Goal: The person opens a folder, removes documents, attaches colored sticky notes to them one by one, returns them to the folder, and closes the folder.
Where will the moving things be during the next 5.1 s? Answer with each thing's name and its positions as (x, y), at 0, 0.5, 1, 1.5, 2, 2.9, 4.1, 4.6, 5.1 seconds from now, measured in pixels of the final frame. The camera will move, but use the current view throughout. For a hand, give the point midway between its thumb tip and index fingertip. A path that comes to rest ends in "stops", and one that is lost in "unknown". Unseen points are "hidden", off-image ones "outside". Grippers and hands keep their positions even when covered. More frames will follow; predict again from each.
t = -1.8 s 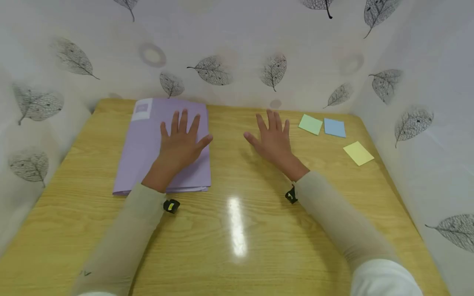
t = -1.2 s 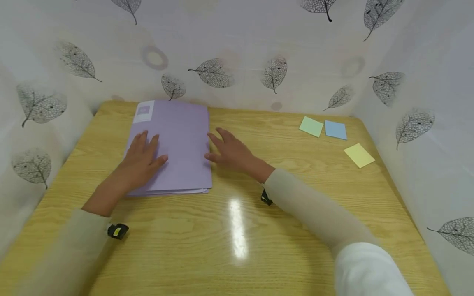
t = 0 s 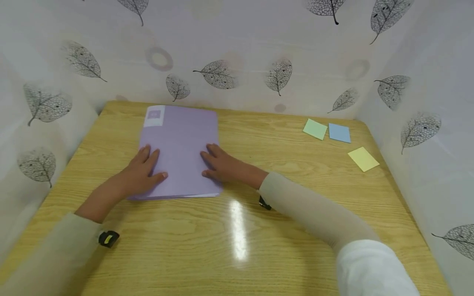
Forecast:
purple folder: (180, 150) (199, 154) (221, 154) (238, 153) (244, 151) (244, 150) (246, 142) (238, 137) (214, 129)

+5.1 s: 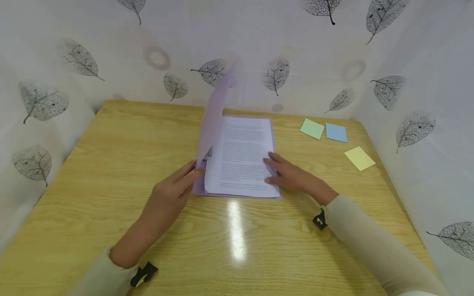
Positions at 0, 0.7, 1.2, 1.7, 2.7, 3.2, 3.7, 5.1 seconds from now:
purple folder: (212, 127) (174, 128) (169, 140) (170, 144) (170, 136) (170, 136) (170, 136) (166, 136)
left hand: (196, 177) (168, 171) (152, 171) (176, 170) (203, 155) (203, 157) (202, 157) (204, 137)

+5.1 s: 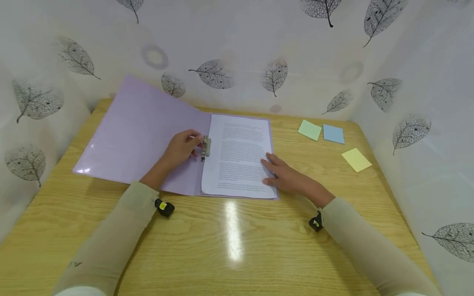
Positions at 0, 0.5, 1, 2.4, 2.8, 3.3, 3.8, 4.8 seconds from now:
purple folder: (163, 136) (164, 136) (164, 138) (165, 138) (165, 138) (164, 137) (166, 135) (146, 136)
left hand: (202, 137) (203, 132) (204, 136) (182, 165) (156, 180) (163, 171) (170, 172) (140, 169)

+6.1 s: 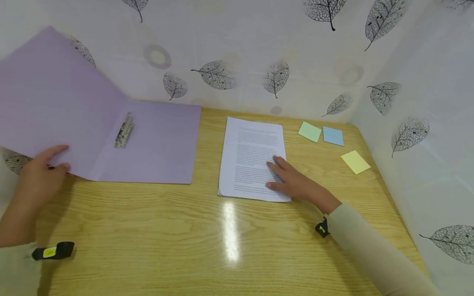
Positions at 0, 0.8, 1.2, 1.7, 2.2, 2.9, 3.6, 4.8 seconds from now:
left hand: (64, 153) (77, 169) (182, 167) (223, 164) (225, 167) (224, 169) unknown

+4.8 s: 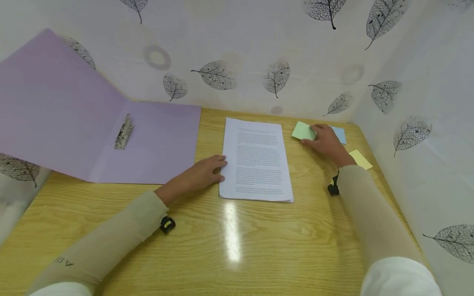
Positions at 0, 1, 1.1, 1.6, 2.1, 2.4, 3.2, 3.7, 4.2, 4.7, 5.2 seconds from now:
green sticky note pad: (304, 132) (249, 157) (249, 157) (245, 158) (243, 159) (246, 163) (248, 165) (247, 167) (242, 163) (235, 159) (187, 192)
single green sticky note: hidden hidden hidden hidden hidden hidden hidden (251, 164) (256, 152) (271, 142) (273, 139)
left hand: (225, 169) (240, 142) (240, 142) (235, 144) (237, 143) (238, 146) (242, 152) (240, 152) (233, 150) (221, 149) (176, 178)
right hand: (306, 133) (253, 160) (252, 162) (251, 163) (253, 158) (254, 157) (256, 162) (254, 162) (260, 154) (275, 144) (278, 142)

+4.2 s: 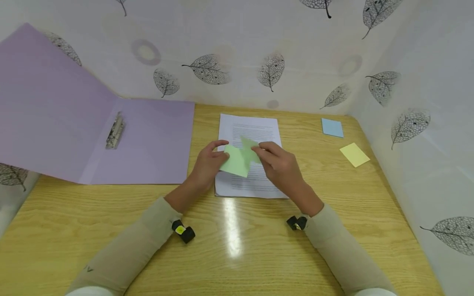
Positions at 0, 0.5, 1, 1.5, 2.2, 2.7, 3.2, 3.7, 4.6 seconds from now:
green sticky note pad: (235, 162) (228, 159) (178, 194) (162, 211) (170, 216) stops
single green sticky note: (250, 149) (265, 138) (267, 136) (266, 137) (256, 141) (246, 149) (247, 165) (242, 169) (235, 171)
left hand: (228, 147) (215, 146) (169, 177) (152, 197) (208, 166) (239, 141) (243, 150) (232, 155) (226, 158)
right hand: (254, 151) (269, 140) (273, 138) (272, 139) (264, 143) (255, 155) (258, 152) (251, 158) (244, 161)

